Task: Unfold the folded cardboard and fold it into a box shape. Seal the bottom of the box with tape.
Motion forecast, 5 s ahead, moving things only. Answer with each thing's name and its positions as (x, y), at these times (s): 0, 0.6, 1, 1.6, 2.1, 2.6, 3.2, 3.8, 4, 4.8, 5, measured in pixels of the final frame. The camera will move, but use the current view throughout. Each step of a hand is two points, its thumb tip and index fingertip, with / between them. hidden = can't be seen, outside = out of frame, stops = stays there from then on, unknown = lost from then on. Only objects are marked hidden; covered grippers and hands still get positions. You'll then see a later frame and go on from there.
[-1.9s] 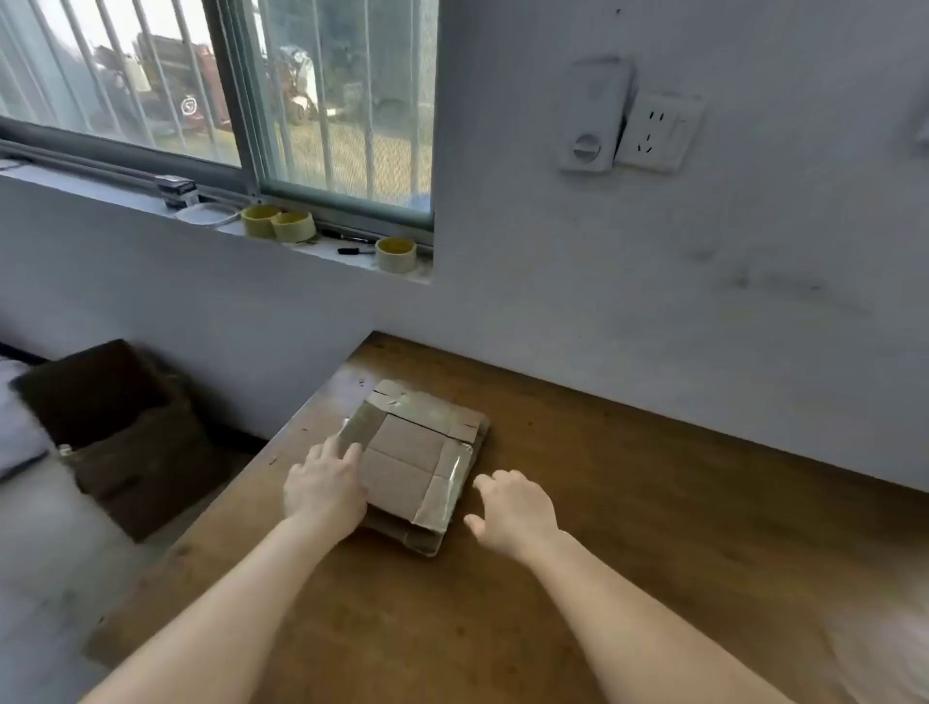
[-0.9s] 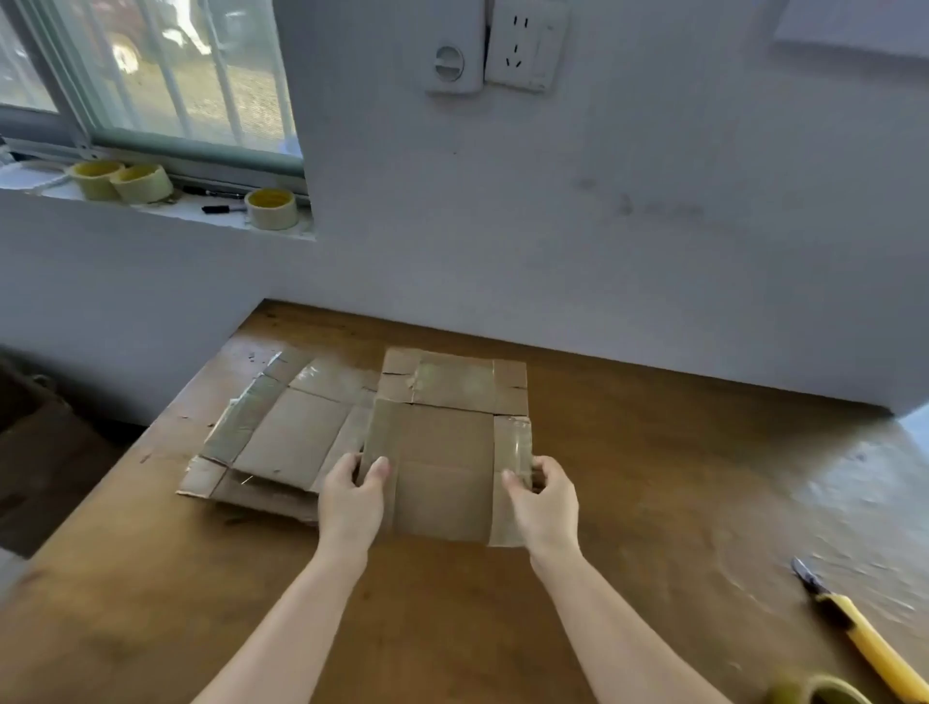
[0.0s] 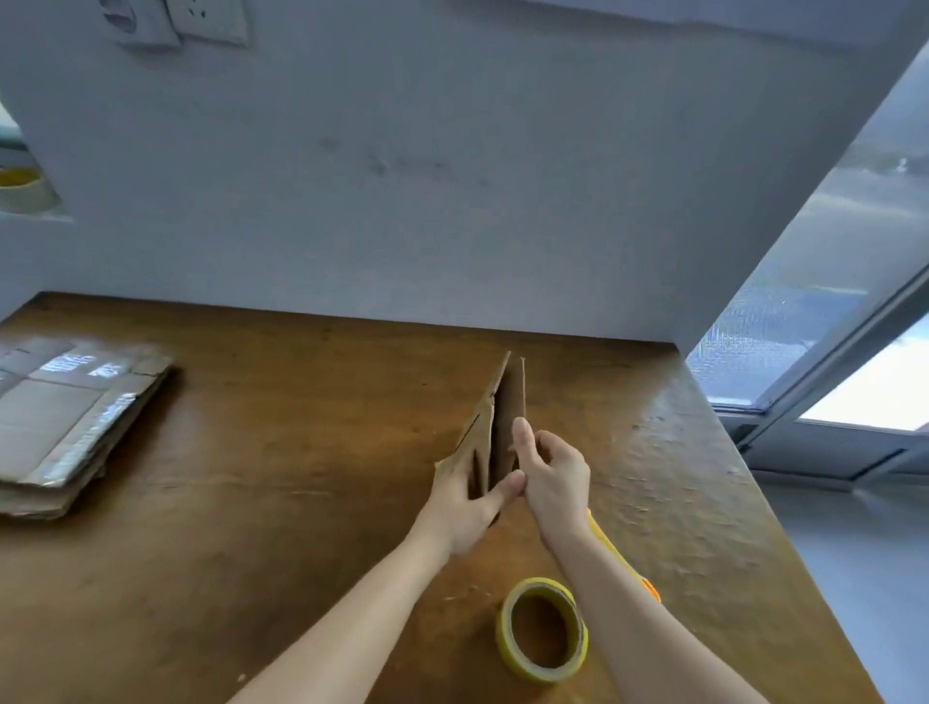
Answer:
small brown cardboard box: (491, 428) (540, 438) (524, 468) (507, 479) (513, 490) (513, 498) (506, 515) (512, 516) (511, 513) (503, 549) (502, 547)
yellow tape roll: (541, 630) (541, 630) (541, 630) (541, 630) (541, 630) (541, 630) (541, 630) (538, 629) (535, 624) (506, 487) (501, 485)
left hand: (528, 462)/(500, 439) (480, 461)/(492, 466) (452, 441)/(437, 431) (441, 450)/(449, 451) (446, 465)/(415, 418) (454, 471)/(449, 458) (464, 525)/(447, 480) (470, 518)/(448, 471) (470, 516)/(450, 469) (457, 493)/(462, 495) (446, 482)/(455, 479)
right hand: (515, 423)/(516, 463) (539, 431)/(573, 364) (557, 413)/(549, 404) (515, 455)/(512, 426) (521, 473)/(516, 456) (508, 466)/(511, 426) (518, 493)/(522, 466) (525, 601)/(556, 580) (557, 591)/(549, 579) (520, 464)/(501, 454) (520, 466)/(507, 467)

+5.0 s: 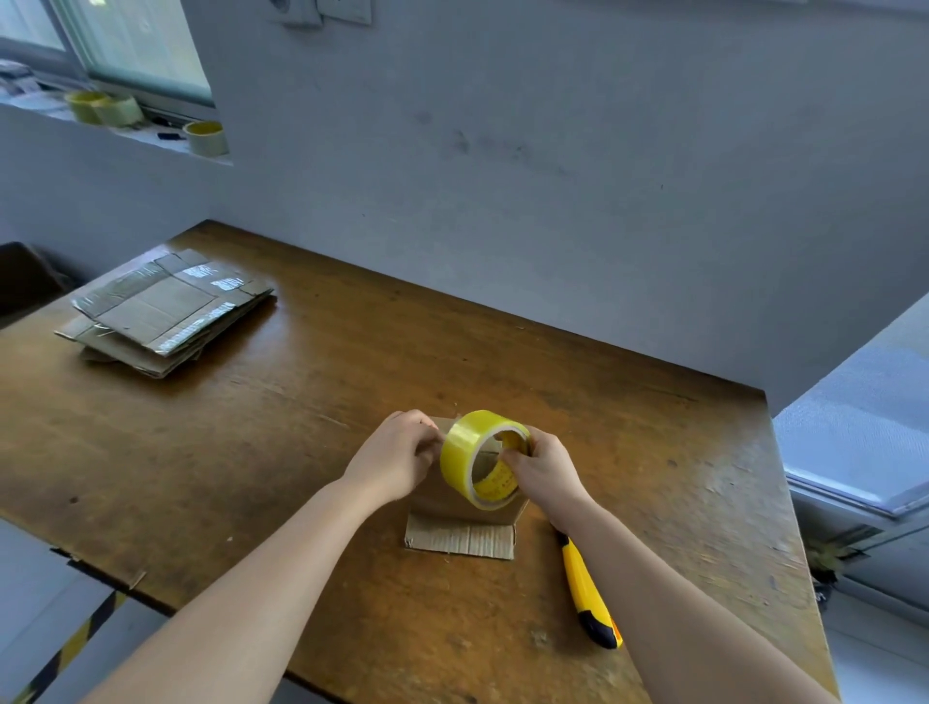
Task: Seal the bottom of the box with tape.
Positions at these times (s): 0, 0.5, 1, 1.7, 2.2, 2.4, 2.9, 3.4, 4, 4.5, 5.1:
small brown cardboard box: (456, 511) (464, 491) (464, 491) (464, 491) (464, 491) (464, 491) (464, 491) (464, 491) (464, 491) (467, 491) (470, 496)
yellow tape roll: (483, 460) (484, 453) (478, 428) (472, 424) (473, 425) (470, 426) (467, 431) (474, 445) stops
left hand: (432, 440)/(445, 442) (456, 410)/(466, 411) (427, 407)/(434, 420) (418, 412)/(426, 427) (415, 421)/(423, 431) (407, 423)/(416, 433) (390, 432)/(402, 434) (393, 446)/(399, 448) (398, 455)/(408, 460) (403, 438)/(411, 431) (426, 423)/(440, 415)
right hand: (508, 449)/(494, 445) (508, 447)/(497, 455) (473, 435)/(502, 398) (452, 404)/(471, 423) (450, 401)/(470, 418) (453, 408)/(464, 420) (435, 397)/(456, 398) (428, 407)/(458, 409) (450, 397)/(463, 417) (451, 401)/(470, 432) (450, 398)/(468, 433)

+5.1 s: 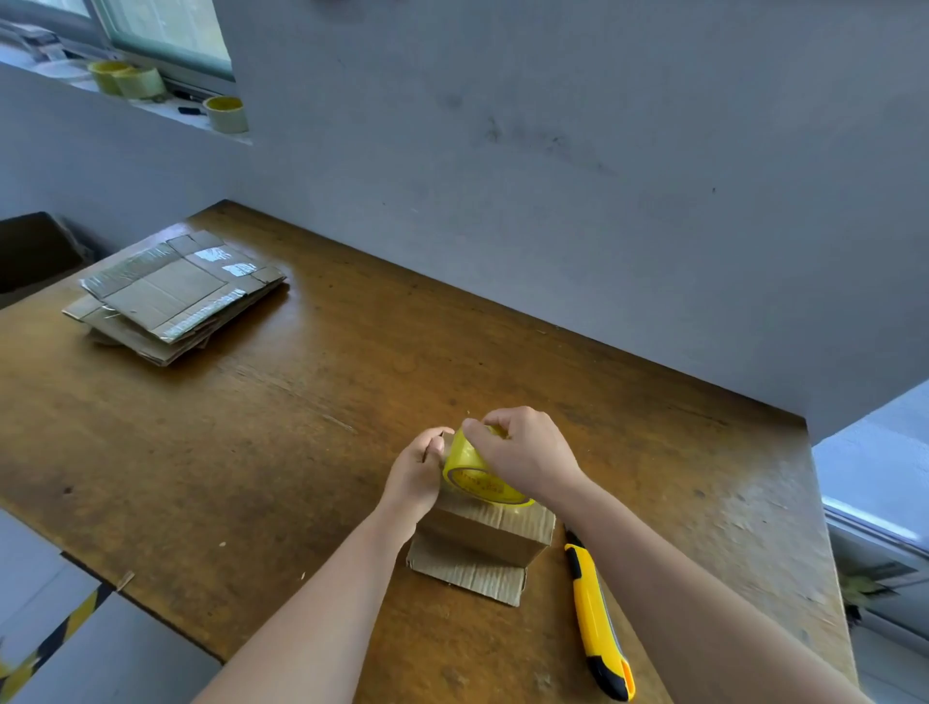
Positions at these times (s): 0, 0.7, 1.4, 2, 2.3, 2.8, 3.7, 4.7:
small brown cardboard box: (476, 525) (492, 513) (493, 508) (470, 494) (439, 446) (434, 442) (427, 428) (427, 428)
yellow tape roll: (486, 467) (569, 499) (584, 537) (532, 558) (465, 539) (458, 569) (439, 535) (430, 541)
yellow and black utility knife: (597, 617) (597, 617) (597, 617) (597, 617) (597, 617) (597, 617) (597, 617) (529, 516)
left hand: (433, 435)/(449, 427) (435, 434)/(446, 427) (436, 432)/(441, 425) (464, 440)/(443, 417) (439, 439)/(427, 398) (451, 450)/(429, 394) (404, 487)/(406, 497) (426, 487)/(424, 490)
right hand: (460, 416)/(477, 455) (528, 434)/(544, 460) (537, 476)/(565, 489) (497, 474)/(521, 509) (465, 503)/(458, 520) (447, 496)/(455, 527) (426, 517)/(425, 512) (453, 487)/(480, 490)

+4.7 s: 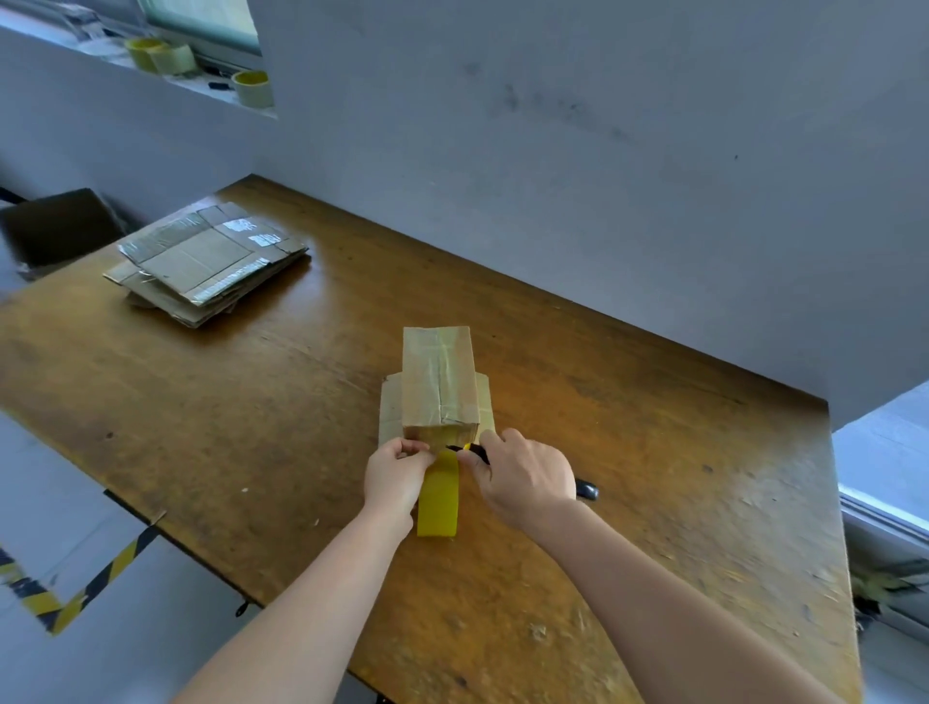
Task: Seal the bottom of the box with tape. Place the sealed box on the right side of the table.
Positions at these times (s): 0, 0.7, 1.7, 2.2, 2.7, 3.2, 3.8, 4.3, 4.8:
small brown cardboard box: (438, 389) (438, 389) (433, 385) (436, 392) (437, 394) (437, 398) (460, 372) (467, 389) (543, 396)
yellow tape roll: (437, 496) (422, 501) (406, 520) (395, 508) stops
yellow and black utility knife: (530, 472) (545, 485) (519, 530) stops
left hand: (435, 446)/(433, 449) (431, 448)/(428, 448) (421, 458)/(421, 464) (449, 524)/(447, 455) (438, 436)/(418, 369) (435, 434)/(414, 367) (432, 401)/(406, 365) (411, 380)/(416, 381) (502, 376)/(494, 340)
right hand: (460, 444)/(486, 451) (473, 458)/(501, 462) (424, 432)/(426, 387) (436, 435)/(439, 382) (446, 437)/(440, 388) (443, 443)/(447, 379) (503, 354)/(510, 351) (432, 413)/(430, 388) (584, 406)/(597, 382)

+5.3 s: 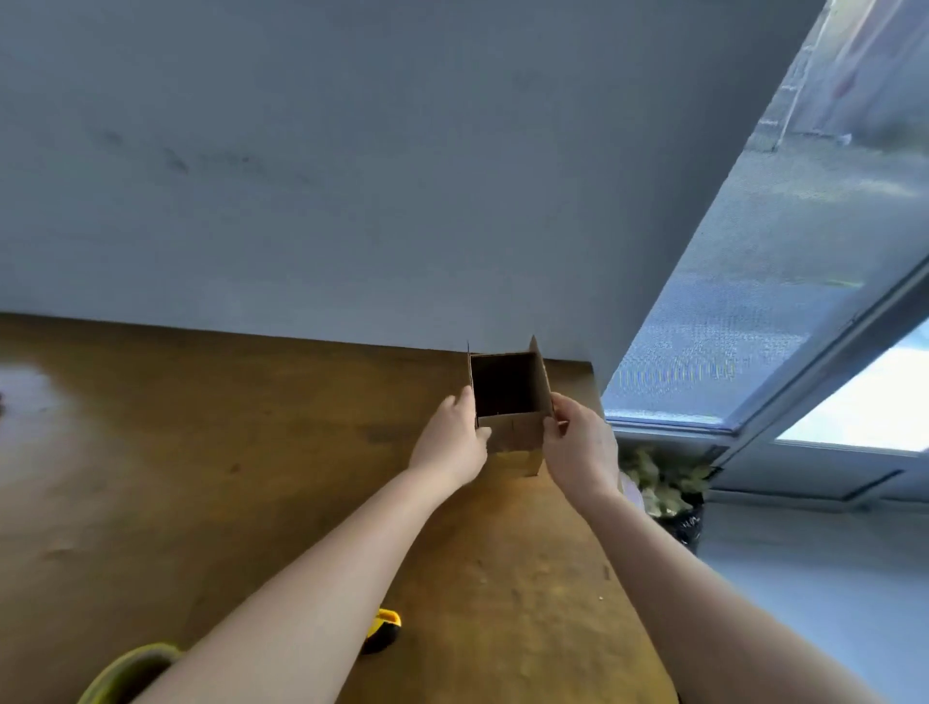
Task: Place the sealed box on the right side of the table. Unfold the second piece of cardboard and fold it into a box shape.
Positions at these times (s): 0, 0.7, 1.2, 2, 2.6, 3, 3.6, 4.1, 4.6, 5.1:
small brown cardboard box: (508, 406) (575, 373) (563, 375) stops
small brown cardboard box: outside outside outside outside outside outside outside outside (69, 462) (156, 458)
left hand: (488, 418)/(468, 375) (561, 369)/(552, 325) (471, 393)/(456, 353) outside outside outside outside outside outside outside
right hand: (558, 420)/(542, 404) (620, 377)/(614, 373) (540, 389)/(543, 345) outside outside outside outside outside (13, 486)/(37, 461) (63, 511)/(92, 491)

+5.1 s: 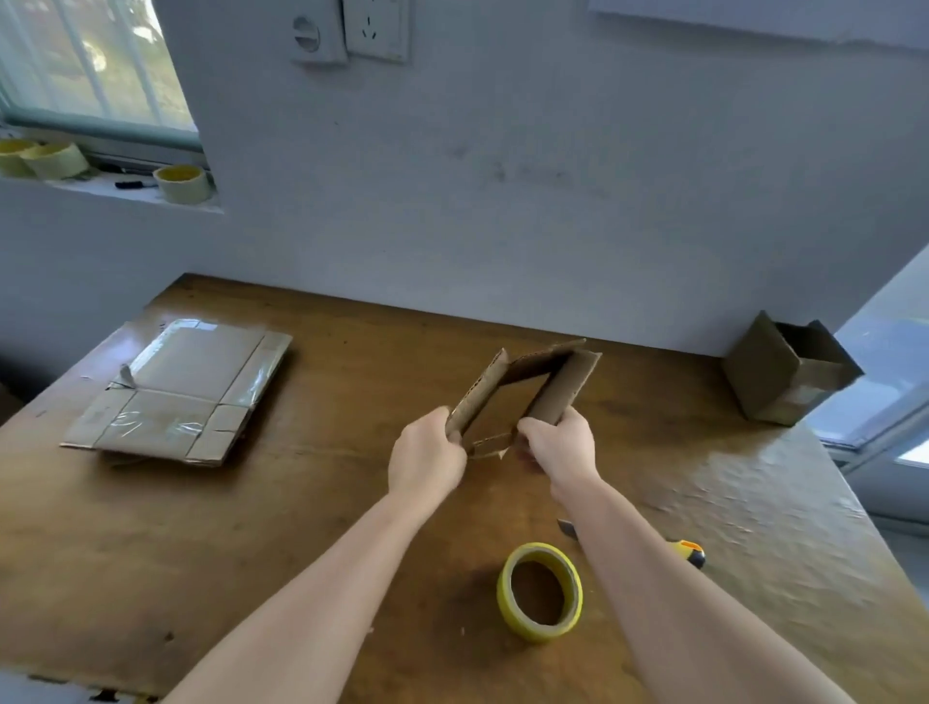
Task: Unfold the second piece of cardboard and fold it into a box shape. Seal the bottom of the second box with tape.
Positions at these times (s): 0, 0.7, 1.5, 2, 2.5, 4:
small brown cardboard box: (525, 399) (533, 452) (529, 452) (528, 451) (526, 461) (541, 488)
yellow tape roll: (540, 592) (540, 592) (540, 592) (540, 592) (540, 592) (546, 442)
left hand: (447, 427)/(451, 437) (501, 389)/(486, 399) (567, 442)/(527, 433) (532, 438)/(504, 381) (505, 430)/(504, 416) (507, 433)/(509, 428)
right hand: (520, 423)/(522, 414) (599, 423)/(596, 396) (582, 435)/(578, 409) (557, 414)/(572, 400) (552, 414)/(543, 412) (546, 406)/(544, 430)

